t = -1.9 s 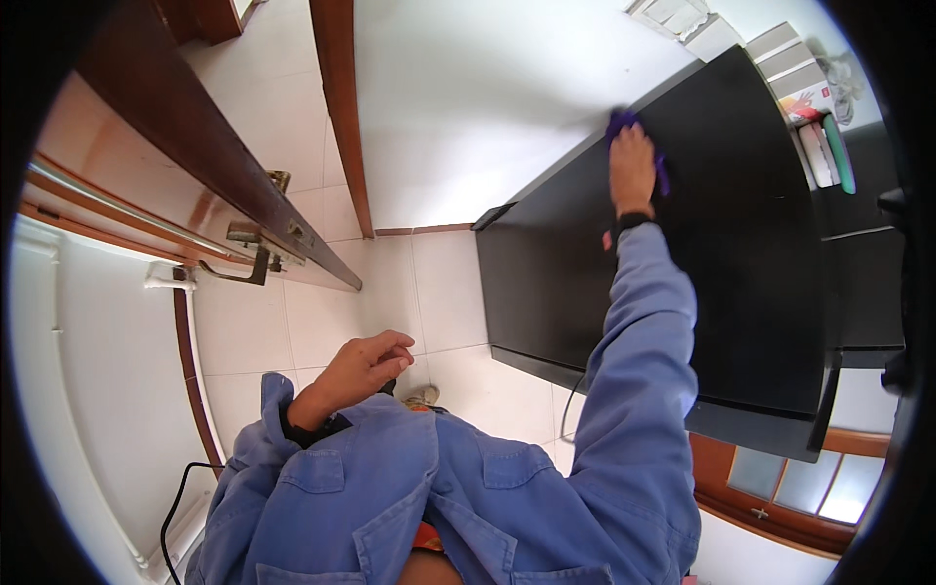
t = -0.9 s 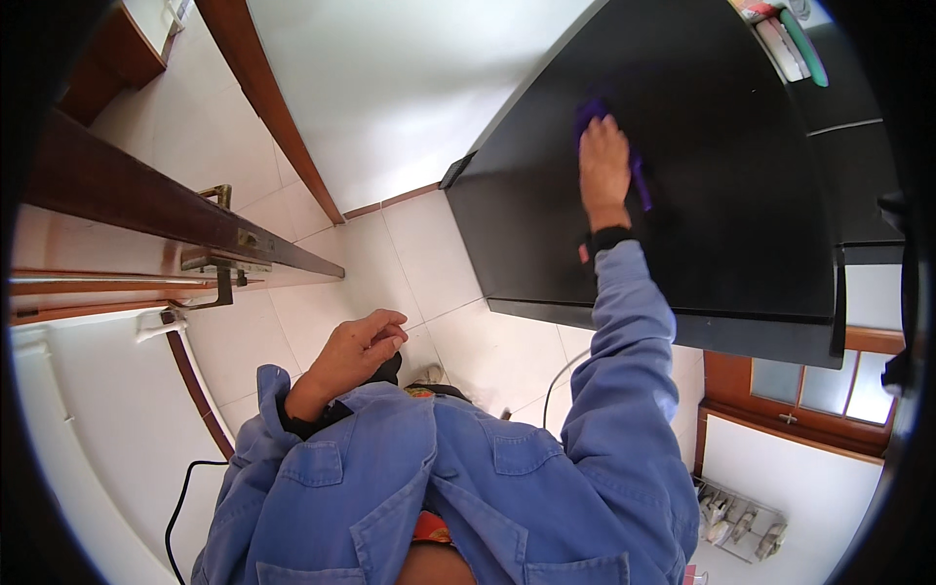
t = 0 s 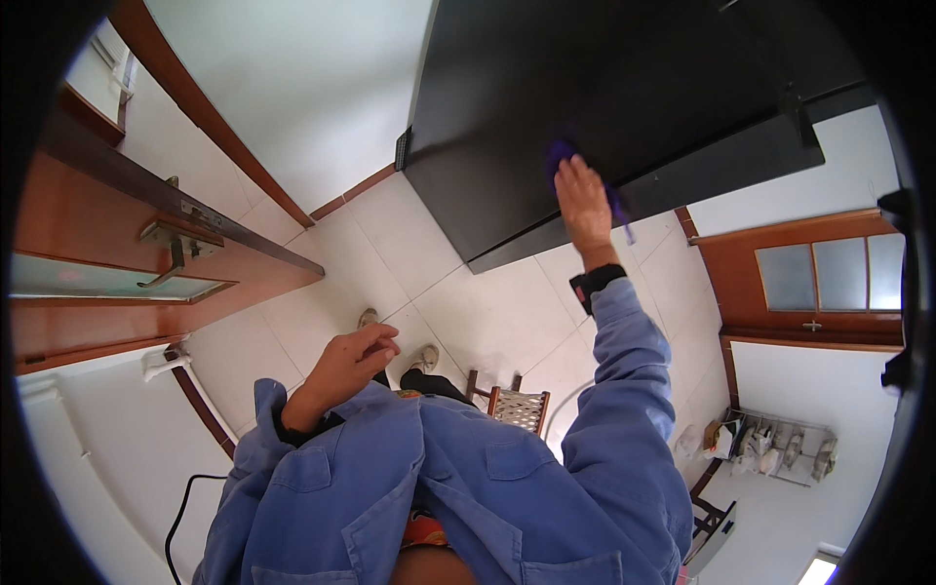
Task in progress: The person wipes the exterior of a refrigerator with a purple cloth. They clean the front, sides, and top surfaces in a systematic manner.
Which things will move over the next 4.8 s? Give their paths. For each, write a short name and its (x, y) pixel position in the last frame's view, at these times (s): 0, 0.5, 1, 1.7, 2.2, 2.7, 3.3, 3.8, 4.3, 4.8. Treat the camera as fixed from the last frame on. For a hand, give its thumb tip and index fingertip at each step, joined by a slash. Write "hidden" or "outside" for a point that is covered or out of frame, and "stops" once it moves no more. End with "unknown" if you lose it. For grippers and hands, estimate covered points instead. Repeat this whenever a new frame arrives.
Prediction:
purple cloth: (570, 164) (629, 48) (687, 174) (602, 188) (580, 70) (454, 84) (508, 98) (523, 216) (583, 210) (512, 227)
left hand: (389, 352)/(395, 334) (373, 299)/(381, 283) (388, 297)/(394, 281) (400, 313)/(406, 295) (375, 305)/(380, 287) (308, 293)/(308, 277) (327, 285)/(330, 269) (332, 303)/(335, 285) (394, 336)/(396, 317) (411, 317)/(413, 296)
right hand: (574, 182)/(565, 158) (619, 89)/(610, 55) (666, 203)/(669, 177) (607, 211)/(602, 188) (573, 100)/(567, 70) (447, 102)/(447, 89) (512, 127)/(504, 107) (521, 231)/(517, 218) (583, 243)/(575, 220) (536, 243)/(521, 219)

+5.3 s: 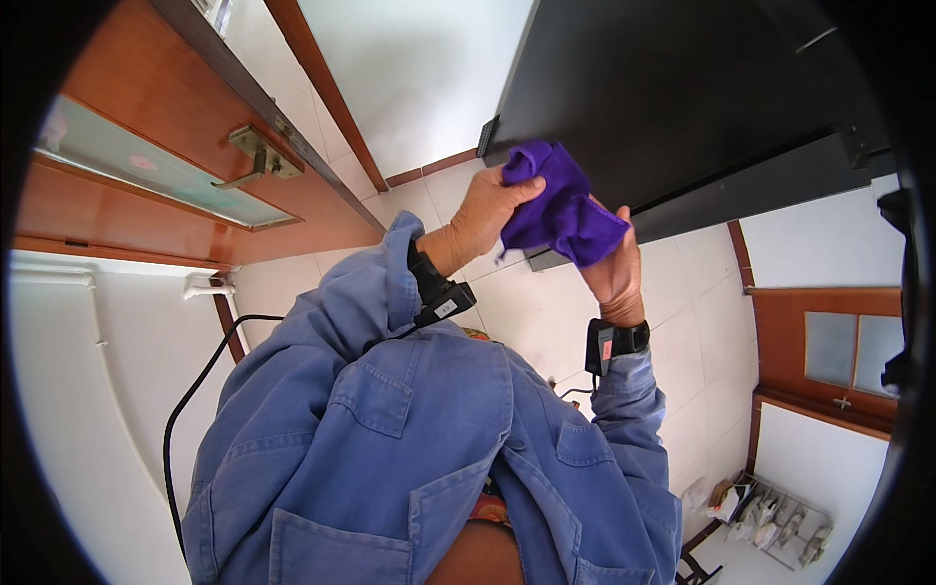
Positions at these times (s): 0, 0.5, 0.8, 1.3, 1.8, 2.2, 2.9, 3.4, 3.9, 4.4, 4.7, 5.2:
purple cloth: (559, 208) (550, 164) (538, 152) (545, 124) (568, 140) (564, 154) (551, 163) (546, 151) (519, 148) (530, 144) (543, 165) (527, 149)
left hand: (543, 176)/(548, 171) (522, 132)/(524, 133) (544, 152)/(545, 139) (532, 124)/(537, 115) (573, 161)/(580, 138) (553, 147)/(562, 136) (530, 137)/(541, 139) (532, 127)/(548, 139) (535, 147)/(535, 136) (522, 122)/(522, 112) (521, 135)/(523, 109) (527, 143)/(529, 119)
right hand: (624, 207)/(579, 194) (638, 184)/(633, 175) (581, 163)/(577, 145) (533, 192)/(522, 176) (584, 146)/(598, 108) (603, 159)/(605, 134) (612, 204)/(610, 183) (553, 184)/(551, 170) (548, 179)/(557, 128) (549, 206)/(541, 181) (597, 178)/(567, 148) (552, 177)/(555, 118)

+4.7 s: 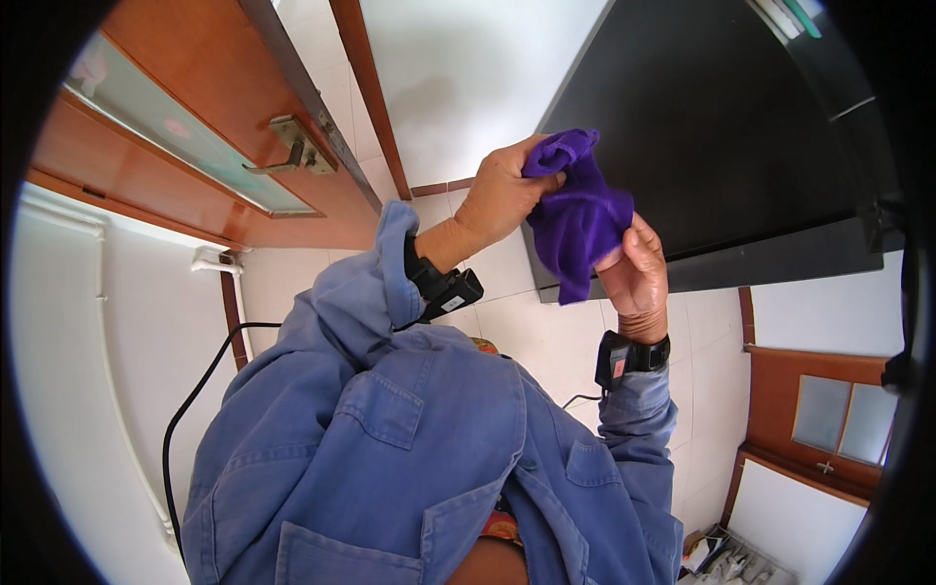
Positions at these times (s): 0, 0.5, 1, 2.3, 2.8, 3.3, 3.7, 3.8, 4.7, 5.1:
purple cloth: (578, 209) (566, 192) (560, 206) (565, 233) (598, 166) (557, 161) (577, 165) (590, 147) (656, 131) (738, 7)
left hand: (561, 177)/(566, 151) (567, 186)/(571, 162) (568, 183)/(574, 179) (576, 232)/(578, 204) (550, 174)/(540, 157) (541, 175)/(549, 148) (552, 185)/(540, 110) (565, 228)/(588, 163) (643, 121)/(649, 98) outside
right hand: (627, 231)/(603, 197) (585, 224)/(599, 168) (585, 211)/(590, 203) (587, 184)/(582, 174) (605, 187)/(609, 165) (616, 177)/(618, 149) (603, 171)/(604, 157) (608, 166)/(607, 151) (869, 218)/(868, 219) (865, 217)/(865, 224)

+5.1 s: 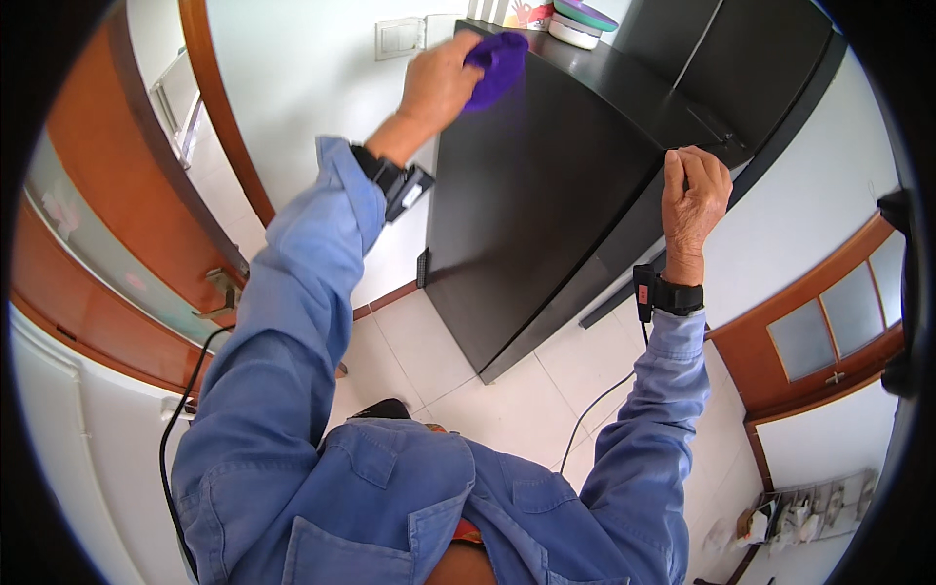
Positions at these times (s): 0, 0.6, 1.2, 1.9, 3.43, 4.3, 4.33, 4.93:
purple cloth: (494, 67) (568, 49) (699, 143) (717, 143) (568, 45) (517, 36) (526, 41) (526, 52)
left hand: (479, 67)/(479, 48) (560, 29)/(552, 31) (681, 128)/(692, 135) (708, 128)/(717, 137) (559, 36)/(563, 37) (491, 37)/(513, 30) (501, 45)/(524, 38) (512, 76)/(522, 50)
right hand: (672, 152)/(678, 158) (680, 163)/(678, 167) (674, 168)/(677, 168) (651, 186)/(661, 183) (686, 172)/(680, 177) (696, 182)/(688, 184) (696, 182)/(688, 184) (691, 176)/(685, 178)

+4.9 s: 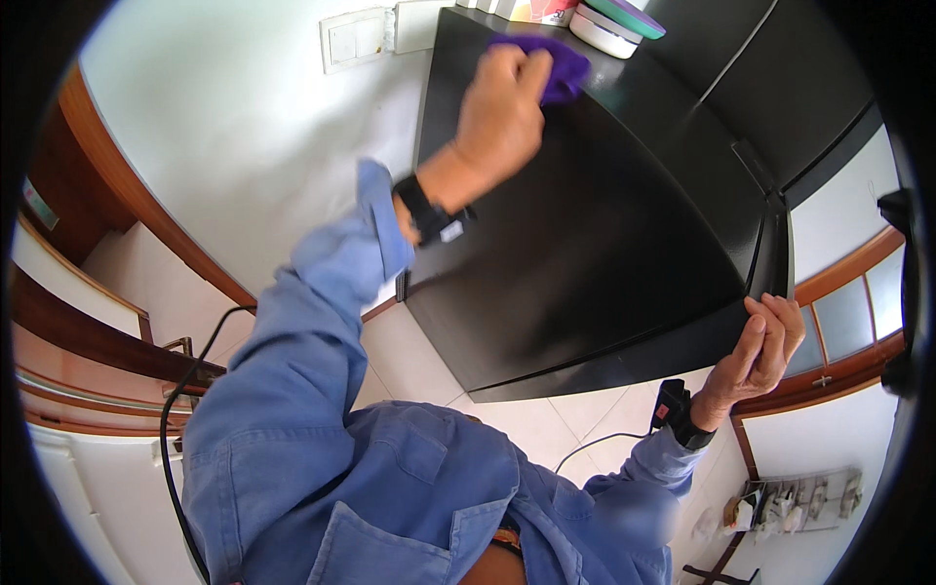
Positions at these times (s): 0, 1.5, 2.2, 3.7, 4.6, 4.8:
purple cloth: (548, 69) (749, 298) (777, 274) (602, 373) (671, 335) (602, 379)
left hand: (525, 104)/(544, 67) (700, 317)/(749, 305) (745, 267)/(774, 256) (583, 378)/(605, 368) (662, 363)/(672, 359) (607, 395)/(608, 395)
right hand: (758, 310)/(747, 301) (623, 432)/(643, 413) (587, 480)/(591, 469) (583, 473)/(584, 463) (617, 481)/(618, 474) (620, 487)/(620, 480)

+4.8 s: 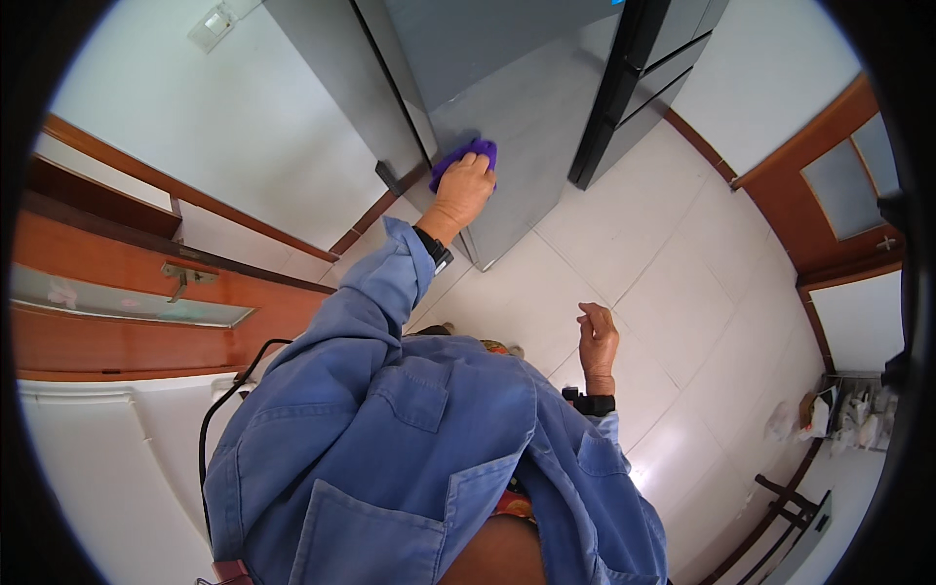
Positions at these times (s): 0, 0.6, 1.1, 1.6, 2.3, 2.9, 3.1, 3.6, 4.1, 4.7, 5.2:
purple cloth: (468, 158) (486, 146) (578, 176) outside outside outside (530, 27) (594, 2) outside outside (588, 82)
left hand: (485, 176)/(488, 175) (511, 165)/(513, 162) (568, 165)/(578, 139) (444, 64)/(362, 21) (454, 61)/(379, 20) (444, 57)/(375, 15) (451, 57)/(379, 18) (452, 63)/(387, 23) (455, 63)/(391, 26) (443, 70)/(378, 39) (427, 75)/(363, 51)
right hand: (585, 319)/(581, 308) (604, 319)/(598, 309) (634, 188)/(608, 156) outside outside outside (533, 54)/(533, 25) (584, 29)/(599, 11) outside (643, 8)/outside (591, 86)/(598, 68)

